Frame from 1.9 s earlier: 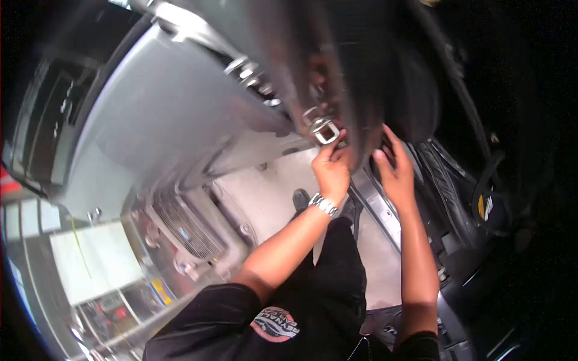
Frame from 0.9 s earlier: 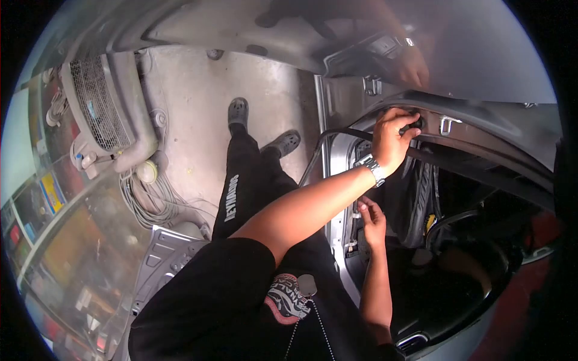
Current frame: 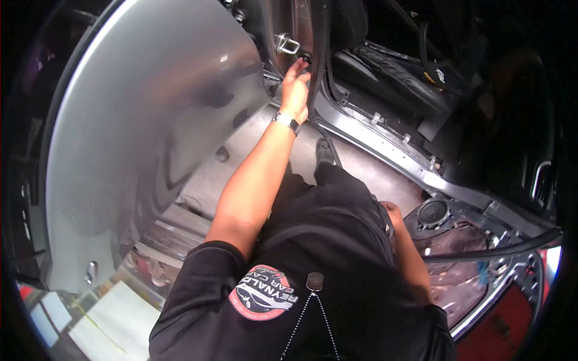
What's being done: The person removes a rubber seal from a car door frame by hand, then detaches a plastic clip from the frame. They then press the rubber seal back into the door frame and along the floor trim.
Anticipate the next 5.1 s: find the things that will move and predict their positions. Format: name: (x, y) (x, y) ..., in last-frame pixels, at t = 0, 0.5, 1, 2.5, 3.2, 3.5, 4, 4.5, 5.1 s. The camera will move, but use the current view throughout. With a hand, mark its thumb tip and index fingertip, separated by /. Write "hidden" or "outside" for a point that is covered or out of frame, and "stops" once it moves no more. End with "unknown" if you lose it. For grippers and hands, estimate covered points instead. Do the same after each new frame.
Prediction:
long black rubber door seal: (318, 126) (323, 148) stops
black plastic sill trim panel: (435, 119) (435, 119) (435, 119) (447, 116) (451, 116) (455, 115) (461, 117) stops
coiled thin black rubber strip: hidden hidden hidden (472, 119) (472, 119) (472, 119) (463, 120) (480, 138) (477, 133)
left hand: (308, 74)/(302, 60) (303, 83)/(297, 71) (353, 150)/(356, 145) (413, 92)/(405, 68) (412, 92)/(404, 70) (414, 93)/(406, 70) (415, 93)/(405, 69) (404, 88)/(401, 70) (402, 93)/(400, 70)
right hand: (379, 204)/(377, 204) (359, 224)/(360, 220) (386, 181)/(385, 180) (429, 132)/(436, 140) (425, 126)/(429, 130) (429, 127)/(431, 129) (439, 126)/(445, 125) (474, 140)/(474, 148) (467, 137)/(468, 145)

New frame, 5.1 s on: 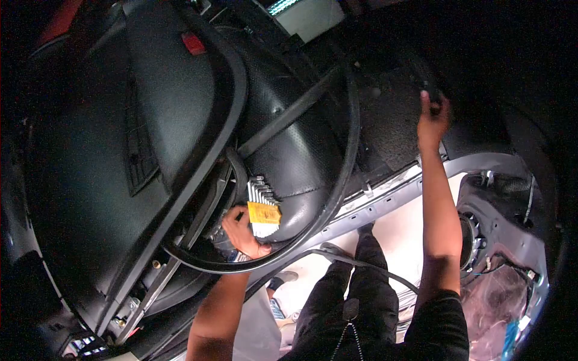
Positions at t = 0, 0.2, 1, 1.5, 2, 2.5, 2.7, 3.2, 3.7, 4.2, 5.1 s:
long black rubber door seal: (318, 252) (318, 252) (318, 252) (318, 252) (318, 252) (318, 252) (318, 252) (318, 252) (229, 264) (213, 229) (187, 286)
coiled thin black rubber strip: (423, 74) (430, 97) hidden hidden (399, 91) (403, 137) (403, 137) (403, 137) hidden hidden hidden
left hand: (276, 239)/(252, 211) (276, 243)/(252, 211) (272, 244)/(253, 212) (275, 246)/(252, 211) (274, 245)/(247, 208) (264, 244)/(240, 215) (257, 262)/(237, 238) (278, 343)/(274, 334) (223, 349)/(208, 342) (211, 337)/(201, 327) outside
right hand: (419, 94)/(434, 93) (422, 97)/(418, 104) (405, 42)/(401, 48) (407, 35)/(403, 41) (384, 107)/(388, 97) (381, 229)/(383, 219) (361, 280)/(365, 267) (279, 326)/(275, 318) (182, 351)/(176, 348) (172, 351)/(164, 346) (184, 343)/(170, 341)

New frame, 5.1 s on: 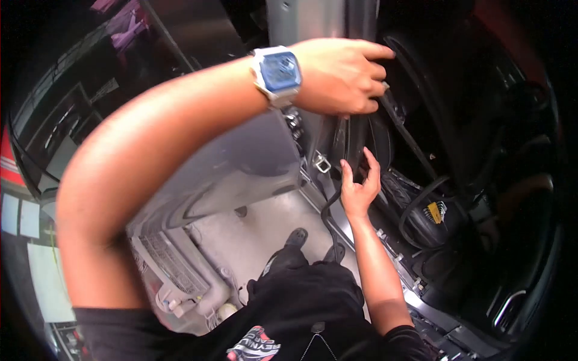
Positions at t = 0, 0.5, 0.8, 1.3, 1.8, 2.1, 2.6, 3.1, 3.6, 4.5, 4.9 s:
long black rubber door seal: (355, 149) (335, 162) (303, 162) (320, 161) (347, 176) (350, 166) (355, 173) (351, 178) (347, 179) (345, 192) (348, 197)
left hand: (348, 103)/(370, 97) (352, 107)/(370, 110) (340, 112)/(359, 117) (353, 121)/(373, 116) (354, 113)/(376, 108) (357, 115)/(364, 101) (351, 119)/(348, 100) (346, 131)/(352, 119) (352, 170)/(352, 166) (347, 166)/(355, 164) (347, 169)/(348, 163)
right hand: (343, 162)/(363, 150) (345, 158)/(360, 142) (346, 154)/(359, 139) (378, 154)/(382, 129) (379, 181)/(371, 168) (375, 162)/(361, 151) (359, 180)/(359, 169) (339, 184)/(358, 180) (344, 187)/(358, 173) (334, 173)/(331, 176) (333, 172)/(331, 177)

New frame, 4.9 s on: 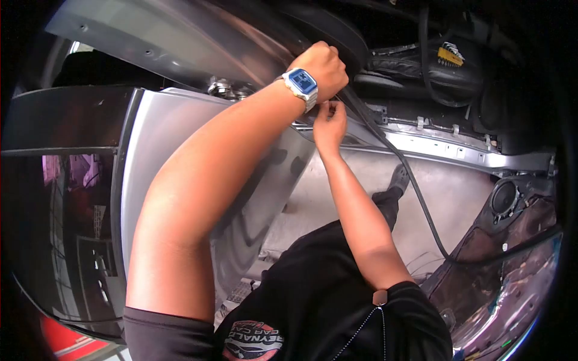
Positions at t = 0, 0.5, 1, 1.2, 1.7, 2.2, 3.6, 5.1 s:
long black rubber door seal: (363, 113) (363, 109) (354, 96) (361, 101) (361, 102) (370, 107) (388, 124) (407, 129)
left hand: (327, 83)/(323, 77) (330, 80)/(324, 77) (335, 88)/(336, 71) (341, 88)/(341, 70) (347, 88)/(344, 63) (349, 88)/(349, 62) (352, 91)/(342, 69) (392, 129)/(394, 126)
right hand: (322, 101)/(326, 108) (374, 114)/(370, 113) (366, 93)/(358, 90) (368, 120)/(373, 107) (373, 119)/(381, 111) (391, 135)/(396, 128) (420, 209)/(423, 209) (433, 137)/(431, 131)

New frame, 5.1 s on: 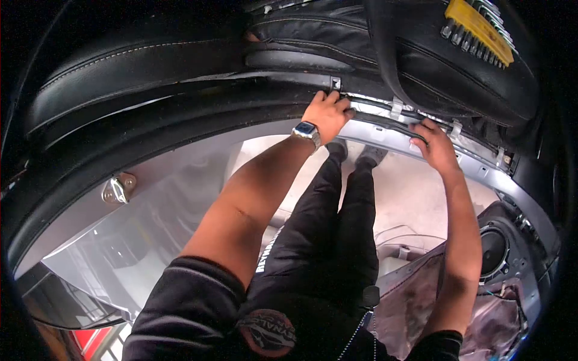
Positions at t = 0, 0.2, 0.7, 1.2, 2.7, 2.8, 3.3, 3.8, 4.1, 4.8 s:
long black rubber door seal: (370, 119) (385, 122) (404, 127) (456, 212) hidden hidden hidden hidden hidden hidden
left hand: (343, 118)/(348, 111) (359, 124)/(369, 114) (387, 129)/(387, 121) (384, 130)/(385, 120) unknown
right hand: (413, 140)/(413, 128) (418, 136)/(413, 125) (415, 151)/(419, 132) (439, 292)/(439, 299) unknown

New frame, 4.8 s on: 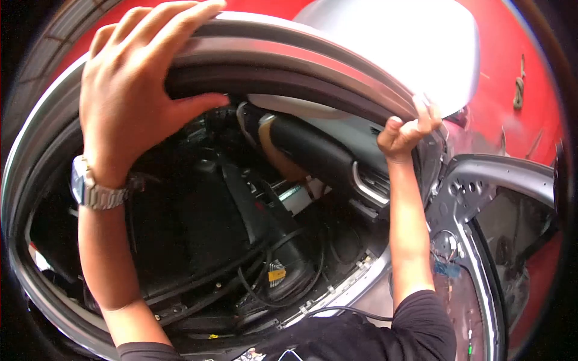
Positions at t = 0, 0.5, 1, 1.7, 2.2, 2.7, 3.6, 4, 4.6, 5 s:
long black rubber door seal: (348, 101) (386, 112) (395, 120) (395, 122) (410, 131) (417, 145) (399, 215) (402, 253) (394, 235) (393, 226)
left hand: (208, 91)/outside (196, 93)/(220, 4) (191, 85)/(218, 5) (200, 85)/(209, 16) (196, 80)/(206, 15) (112, 112)/(105, 82) (138, 123)/(132, 96) (169, 146)/(162, 125) (198, 153)/(191, 136) (188, 155)/(180, 137)
right hand: (401, 118)/(426, 103) (421, 146)/(437, 138) (410, 176)/(417, 172) (412, 174)/(419, 173) (408, 184)/(421, 181) (405, 185)/(418, 182) (394, 229)/(397, 232) (393, 263)/(397, 265) (388, 238)/(390, 242) (390, 231)/(395, 231)

